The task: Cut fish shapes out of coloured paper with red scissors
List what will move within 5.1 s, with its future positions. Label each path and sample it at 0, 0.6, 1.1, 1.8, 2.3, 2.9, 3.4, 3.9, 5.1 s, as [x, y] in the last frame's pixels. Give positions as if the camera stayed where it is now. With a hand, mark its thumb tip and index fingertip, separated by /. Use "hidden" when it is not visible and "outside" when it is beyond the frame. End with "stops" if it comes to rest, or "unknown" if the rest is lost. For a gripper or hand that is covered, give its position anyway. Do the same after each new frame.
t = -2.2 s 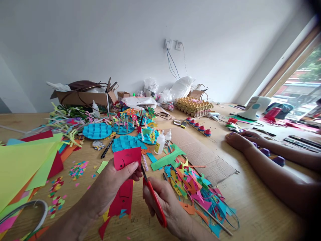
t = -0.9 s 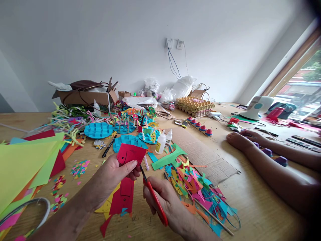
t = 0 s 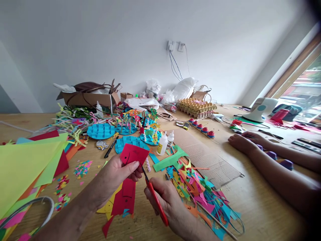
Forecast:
red paper piece with a fish drawing: [134, 157] [135, 158] [133, 159] [136, 168] [136, 173] [136, 175] stops
left hand: [142, 162]/[143, 166] [143, 162]/[144, 167] [134, 155]/[134, 154] [144, 166]/[142, 165] [146, 165]/[143, 167] [147, 165]/[143, 166] [146, 165]/[142, 167] [147, 165]/[142, 168] [146, 165]/[141, 170]

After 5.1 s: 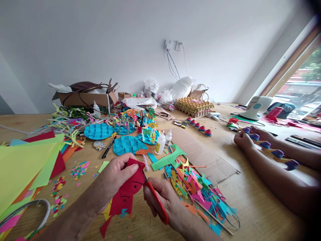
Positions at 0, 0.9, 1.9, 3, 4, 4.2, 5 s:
red-handled scissors: [153, 191] [152, 192] [152, 194] [149, 194] [163, 172] [169, 167] [153, 191]
red paper piece with a fish drawing: [133, 176] [132, 177] [129, 182] [125, 186] [137, 189] [143, 173] [128, 159]
left hand: [143, 165]/[139, 169] [142, 165]/[138, 171] [143, 170]/[135, 175] [136, 176]/[131, 180] [145, 181]/[142, 175] [144, 164]/[144, 163] [137, 161]/[135, 167]
right hand: [141, 187]/[150, 202] [139, 190]/[151, 203] [140, 193]/[152, 204] [139, 196]/[153, 206] [149, 182]/[154, 177] [156, 173]/[160, 169] [145, 185]/[147, 206]

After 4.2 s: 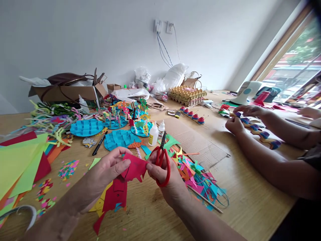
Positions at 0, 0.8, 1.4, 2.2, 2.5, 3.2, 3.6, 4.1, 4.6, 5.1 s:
red-handled scissors: [160, 159] [144, 184] [143, 186] [143, 189] stops
red paper piece with a fish drawing: [133, 168] [115, 155] [112, 154] [113, 158] [113, 158] [113, 158] [114, 157] [116, 160] [115, 161] [118, 162]
left hand: [133, 159]/[134, 157] [125, 156]/[124, 162] [124, 154]/[125, 156] [122, 163]/[126, 166] [122, 165]/[125, 166] [120, 162]/[117, 170] stops
right hand: [146, 166]/[152, 162] [134, 181]/[139, 200] [131, 181]/[137, 202] [128, 189]/[138, 205] [129, 192]/[139, 206] [129, 195]/[144, 204] [130, 193]/[143, 202] [134, 196]/[143, 203] [134, 194]/[144, 202] [134, 193]/[144, 201]

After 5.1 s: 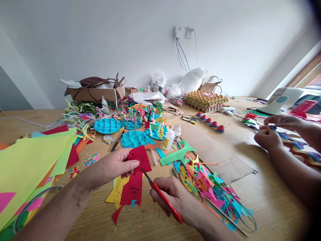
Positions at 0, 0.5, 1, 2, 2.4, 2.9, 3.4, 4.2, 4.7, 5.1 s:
red-handled scissors: [159, 191] [159, 191] [159, 191] [163, 186] [163, 186] [163, 186] [164, 185] [164, 189] stops
left hand: [141, 162]/[136, 168] [142, 163]/[138, 168] [142, 162]/[138, 167] [150, 159]/[148, 159] [152, 160]/[150, 160] [153, 160]/[152, 162] [153, 161]/[151, 163] [150, 164]/[150, 165] [146, 165]/[147, 167] [147, 164]/[148, 166]
right hand: [151, 193]/[161, 203] [148, 192]/[164, 202] [148, 189]/[162, 203] [155, 179]/[154, 198] [156, 180]/[153, 199] [156, 180]/[153, 198] [157, 180]/[156, 198] [151, 184]/[162, 199] [149, 187]/[164, 199] [151, 187]/[164, 199]

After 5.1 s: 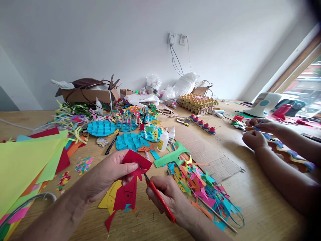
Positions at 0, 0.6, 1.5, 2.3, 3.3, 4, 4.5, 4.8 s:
red-handled scissors: [156, 191] [157, 190] [159, 191] [159, 190] [158, 190] [158, 185] [166, 169] [172, 166]
red paper piece with a fish drawing: [137, 164] [140, 164] [142, 166] [144, 168] [144, 169] [139, 161] [142, 179] [148, 171]
left hand: [141, 166]/[142, 169] [145, 165]/[146, 163] [147, 162]/[148, 166] [149, 165]/[150, 168] [149, 164]/[152, 167] [143, 159]/[143, 159] [147, 178]/[146, 183] [150, 171]/[151, 170]
right hand: [145, 189]/[158, 200] [147, 185]/[151, 200] [149, 182]/[151, 199] [151, 182]/[150, 199] [148, 183]/[151, 200] [151, 177]/[151, 195] [151, 177]/[155, 171] [157, 170]/[161, 166]

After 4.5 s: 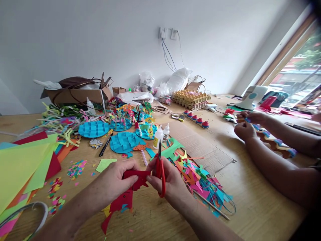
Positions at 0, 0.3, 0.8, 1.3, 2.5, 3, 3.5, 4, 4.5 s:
red-handled scissors: [160, 167] [166, 163] [162, 166] [151, 186] [149, 185] [149, 184] [150, 184] [149, 184] [150, 188]
red paper piece with a fish drawing: [137, 179] [142, 170] [140, 166] [128, 158] [131, 158] [131, 158] [131, 159] [132, 158] [125, 156]
left hand: [141, 177]/[141, 183] [144, 170]/[145, 169] [145, 165]/[145, 167] [134, 156]/[134, 156] [138, 156]/[137, 155] [139, 157]/[137, 156] [138, 156]/[138, 156] [138, 157]/[138, 157] [134, 155]/[133, 153]
right hand: [146, 176]/[150, 169] [151, 169]/[155, 164] [147, 171]/[152, 167] [138, 182]/[147, 198] [141, 177]/[145, 196] [142, 176]/[144, 196] [142, 177]/[143, 197] [141, 176]/[143, 195] [137, 186]/[148, 202]

